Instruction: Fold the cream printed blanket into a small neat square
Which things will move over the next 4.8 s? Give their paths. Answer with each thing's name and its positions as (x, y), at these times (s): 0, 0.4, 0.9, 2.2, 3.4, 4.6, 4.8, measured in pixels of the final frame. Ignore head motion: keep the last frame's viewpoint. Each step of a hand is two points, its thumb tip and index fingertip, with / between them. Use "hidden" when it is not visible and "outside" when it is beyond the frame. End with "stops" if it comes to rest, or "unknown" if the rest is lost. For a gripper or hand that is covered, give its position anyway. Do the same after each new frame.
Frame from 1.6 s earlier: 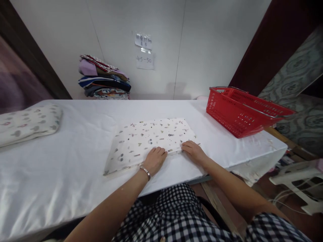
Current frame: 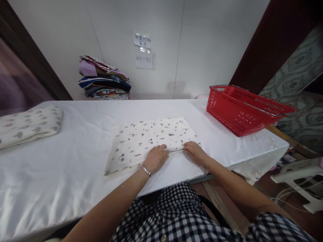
left hand: (168, 156)/(167, 155) (168, 154)/(167, 155) (167, 151)/(167, 154) (169, 154)/(171, 156) (168, 156)/(174, 150) (170, 160)/(172, 156) (170, 160)/(173, 155)
right hand: (186, 150)/(184, 152) (185, 150)/(184, 151) (185, 152)/(183, 151) (186, 153)/(183, 153) (196, 149)/(189, 145) (182, 145)/(180, 138) (181, 145)/(180, 139)

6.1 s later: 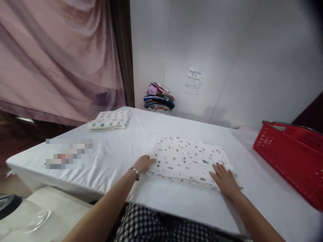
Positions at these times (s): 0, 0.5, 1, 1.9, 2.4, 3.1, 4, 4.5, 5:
left hand: (155, 160)/(153, 162) (154, 160)/(150, 162) (153, 154)/(150, 161) (149, 151)/(150, 158) (155, 150)/(155, 152) (157, 144)/(156, 146) (160, 138)/(159, 140) stops
right hand: (212, 174)/(213, 166) (211, 173)/(212, 165) (223, 157)/(225, 155) (211, 155)/(212, 150) (213, 158)/(211, 154) (212, 157)/(212, 152) (212, 156)/(213, 152) (210, 155)/(210, 151) (206, 152)/(208, 148)

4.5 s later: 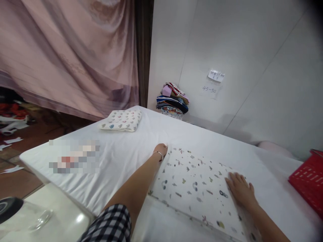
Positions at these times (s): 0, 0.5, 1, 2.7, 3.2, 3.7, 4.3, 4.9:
cream blanket with small prints: (198, 184) (198, 184) (198, 183) hidden (202, 188) (204, 189) (201, 188) (199, 184)
right hand: (228, 181)/(228, 174) (224, 175)/(226, 169) (224, 175)/(226, 169) (224, 174)/(226, 169) (223, 174)/(226, 169) (196, 165)/(198, 158) (164, 161)/(166, 153) (177, 160)/(180, 152)

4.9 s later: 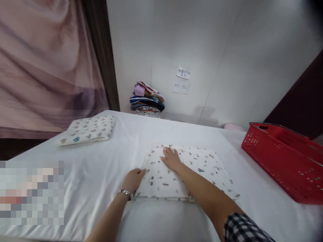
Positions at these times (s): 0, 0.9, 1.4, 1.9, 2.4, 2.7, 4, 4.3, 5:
cream blanket with small prints: (183, 170) (181, 170) (183, 169) (184, 170) (175, 159) (176, 159) (174, 159) (177, 160) (173, 160)
left hand: (145, 169)/(144, 177) (146, 167)/(143, 175) (150, 148)/(147, 153) (155, 146)/(151, 150) (149, 139)/(146, 141) (148, 142)/(143, 146) unknown

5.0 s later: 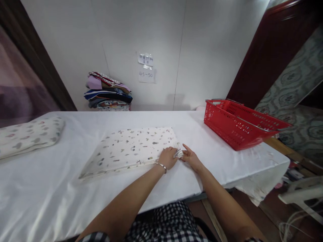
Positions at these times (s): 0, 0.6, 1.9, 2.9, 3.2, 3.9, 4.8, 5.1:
left hand: (177, 158)/(178, 151) (176, 155)/(177, 152) (177, 156)/(176, 156) (180, 154)/(176, 158) (179, 154)/(176, 159) (180, 155)/(178, 156) stops

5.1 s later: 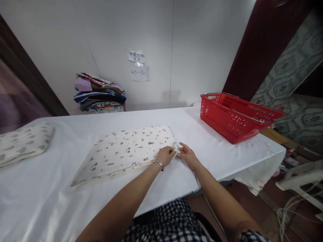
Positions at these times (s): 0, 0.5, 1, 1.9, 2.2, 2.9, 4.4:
cream blanket with small prints: (129, 149) (129, 149) (129, 149) (129, 149) (129, 149) (130, 149) (142, 150)
left hand: (174, 152)/(174, 154) (174, 154)/(173, 154) (174, 154)/(174, 155) (174, 151)/(174, 155) (175, 153)/(174, 156) (175, 158)/(177, 153) (104, 171)/(102, 164)

